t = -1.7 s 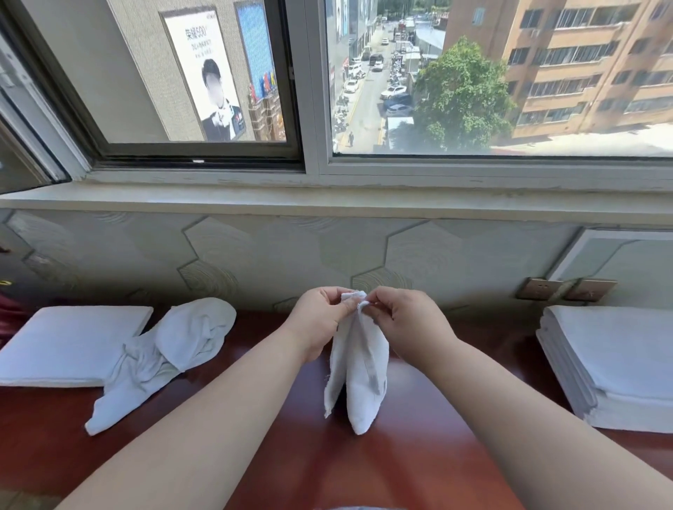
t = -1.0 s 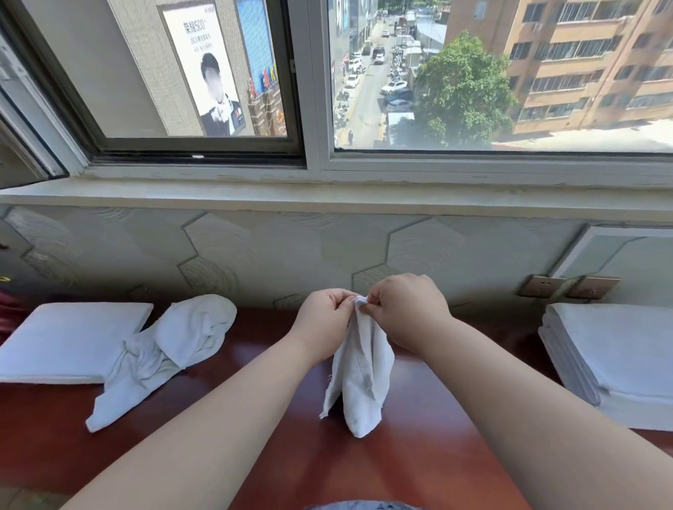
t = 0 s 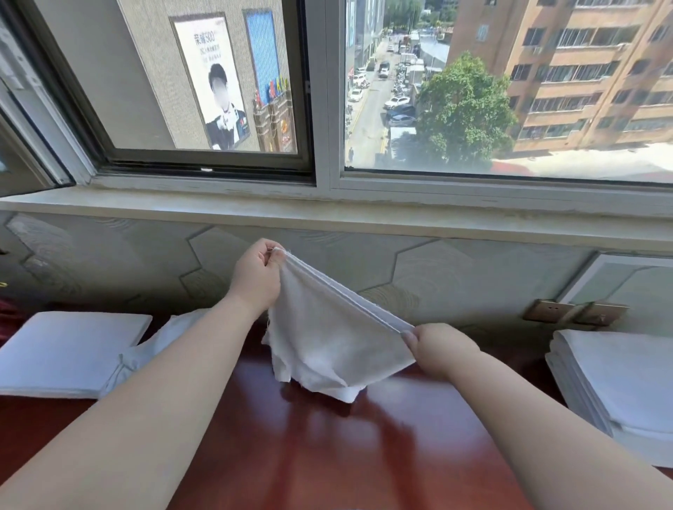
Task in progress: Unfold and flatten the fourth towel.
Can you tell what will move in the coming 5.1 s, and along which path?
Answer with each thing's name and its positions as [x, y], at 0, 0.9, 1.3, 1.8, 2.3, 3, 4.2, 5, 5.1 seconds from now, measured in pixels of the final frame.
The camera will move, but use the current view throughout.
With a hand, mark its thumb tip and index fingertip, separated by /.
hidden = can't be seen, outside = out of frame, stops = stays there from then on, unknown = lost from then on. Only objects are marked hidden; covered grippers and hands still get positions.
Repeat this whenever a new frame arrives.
white towel: [331, 331] [341, 332] [351, 348] [359, 348] [350, 351] [354, 329] [356, 347] [355, 407] [357, 404]
left hand: [278, 249]/[285, 254] [278, 262]/[284, 268] [280, 283]/[286, 287] [296, 282]/[301, 288] [280, 282]/[284, 286] [300, 268]/[300, 271] [287, 330]/[288, 332] [342, 447]/[327, 437] [378, 434]/[374, 415]
right hand: [408, 334]/[419, 351] [426, 305]/[423, 306] [441, 327]/[440, 335] [446, 336]/[447, 339] [432, 324]/[437, 330] [406, 277]/[408, 273] [434, 357]/[431, 359] [411, 417]/[417, 419] [421, 394]/[424, 391]

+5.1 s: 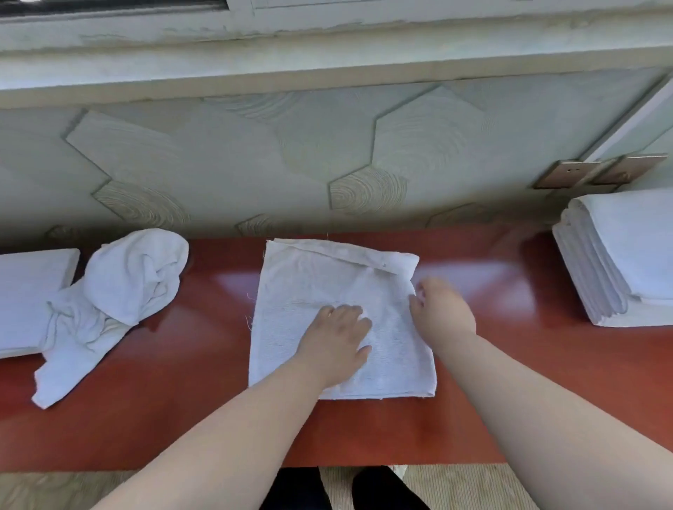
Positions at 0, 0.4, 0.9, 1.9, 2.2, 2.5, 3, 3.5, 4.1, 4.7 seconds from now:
left hand: [368, 345]/[363, 323] [382, 335]/[390, 295] [381, 333]/[390, 293] [377, 334]/[374, 291] [366, 312]/[356, 282] [287, 250]/[281, 234] [280, 260]/[277, 247] [275, 243]/[271, 222] [272, 235]/[273, 231] [277, 235]/[274, 240]
right hand: [414, 295]/[417, 291] [405, 266]/[406, 263] [401, 215]/[393, 224] [384, 276]/[394, 251] [379, 278]/[394, 247] [378, 277]/[394, 246] [379, 278]/[394, 247] [380, 278]/[395, 248] [380, 278]/[395, 247] [400, 243]/[402, 219]

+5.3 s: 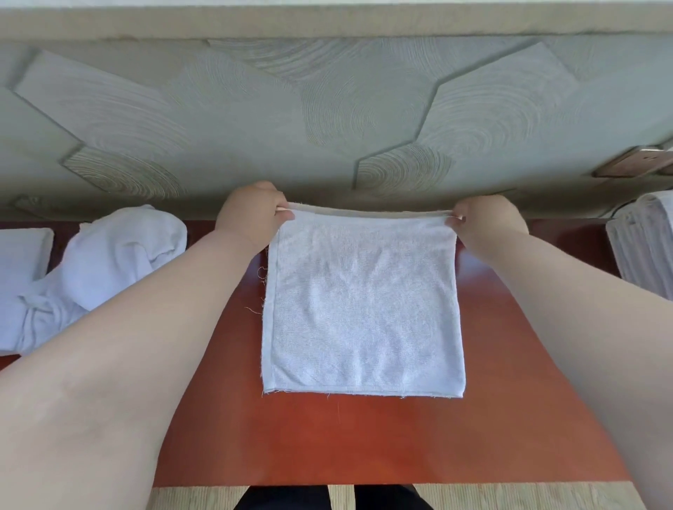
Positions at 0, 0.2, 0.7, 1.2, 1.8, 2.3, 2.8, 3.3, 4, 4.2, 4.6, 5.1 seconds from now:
white towel: [363, 302] [365, 303] [359, 329] [360, 330] [365, 341] [360, 344] [358, 340] [360, 341] [439, 315] [537, 291] outside outside
left hand: [288, 212]/[280, 216] [276, 229]/[274, 221] [246, 376]/[256, 361] [268, 360]/[271, 362] [261, 394]/[259, 396] [314, 383]/[322, 350] [291, 323]/[280, 290] [280, 325]/[268, 333] [362, 309]/[370, 313] [480, 279]/[487, 285] outside outside
right hand: [452, 217]/[459, 223] [475, 230]/[474, 214] [460, 385]/[451, 370] [464, 376]/[462, 378] [467, 413]/[468, 412] [393, 400]/[394, 357] [424, 343]/[436, 307] [451, 334]/[462, 322] [597, 327]/[591, 325] outside outside outside

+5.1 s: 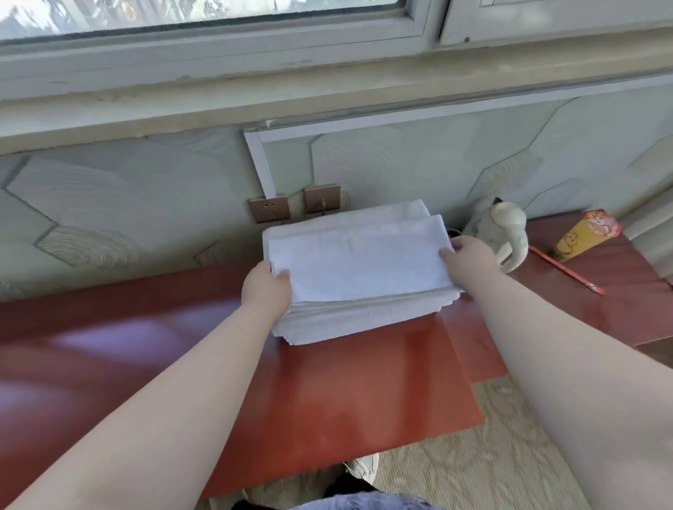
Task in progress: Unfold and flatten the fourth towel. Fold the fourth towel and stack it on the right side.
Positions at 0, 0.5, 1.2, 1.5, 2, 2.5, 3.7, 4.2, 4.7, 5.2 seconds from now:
white towel: [361, 262] [357, 264] [368, 246] stops
white towel: outside outside outside outside outside outside outside outside [41, 382] [91, 379]
left hand: [283, 271]/[280, 281] [278, 277]/[269, 277] [134, 369]/[127, 360] outside outside outside outside outside outside outside
right hand: [445, 249]/[445, 246] [447, 246]/[445, 239] [266, 324]/[264, 308] [86, 421]/[93, 397] outside outside outside outside [8, 323]/[19, 335] [41, 389]/[53, 353]

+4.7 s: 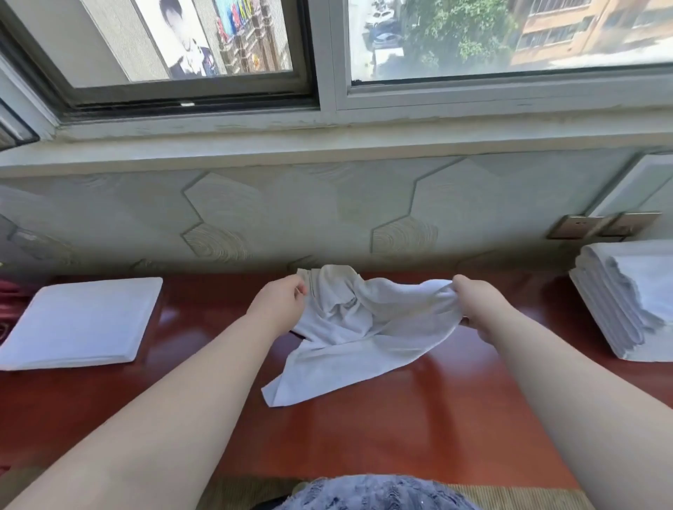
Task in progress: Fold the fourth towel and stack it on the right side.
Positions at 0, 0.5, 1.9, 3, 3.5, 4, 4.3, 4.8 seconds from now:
white towel: [373, 342] [378, 350] [367, 380] [415, 296] [386, 316] [361, 372] [363, 353] [362, 357]
white towel: [331, 300] [327, 292] [214, 336] [229, 362] stops
left hand: [293, 297]/[302, 297] [344, 329]/[339, 293] [272, 350]/[267, 340] [350, 163]/[359, 175] [387, 229]/[396, 239] [368, 313]/[372, 301] [330, 381]/[310, 383] [375, 464]/[387, 457]
right hand: [455, 283]/[445, 295] [415, 346]/[413, 318] [355, 309]/[357, 309] [543, 179]/[548, 198] [468, 258]/[476, 236] [401, 306]/[398, 305] [394, 322]/[396, 323] [374, 341]/[359, 330]

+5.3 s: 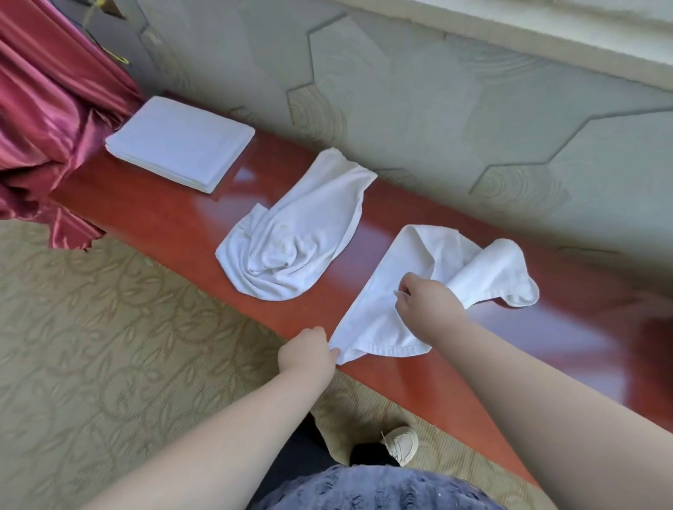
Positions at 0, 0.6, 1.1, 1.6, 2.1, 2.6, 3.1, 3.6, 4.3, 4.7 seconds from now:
white towel: [421, 276] [448, 276] [464, 254] [524, 241] [499, 215] [485, 208] [458, 225] [486, 196] [511, 189] [491, 209]
left hand: [334, 345]/[319, 344] [465, 181]/[459, 180] [550, 136]/[553, 130] [599, 100]/[613, 95] [620, 57]/[635, 58] [486, 18]/outside [401, 68]/[425, 61] [386, 76]/[419, 78] [421, 75]/[442, 69] [426, 85]/[437, 95]
right hand: [403, 290]/[409, 296] [472, 185]/[483, 196] [559, 137]/[562, 153] [627, 106]/[611, 95] [532, 234]/[523, 214] [558, 292]/[568, 288] [539, 281]/[569, 287] [668, 192]/outside outside outside

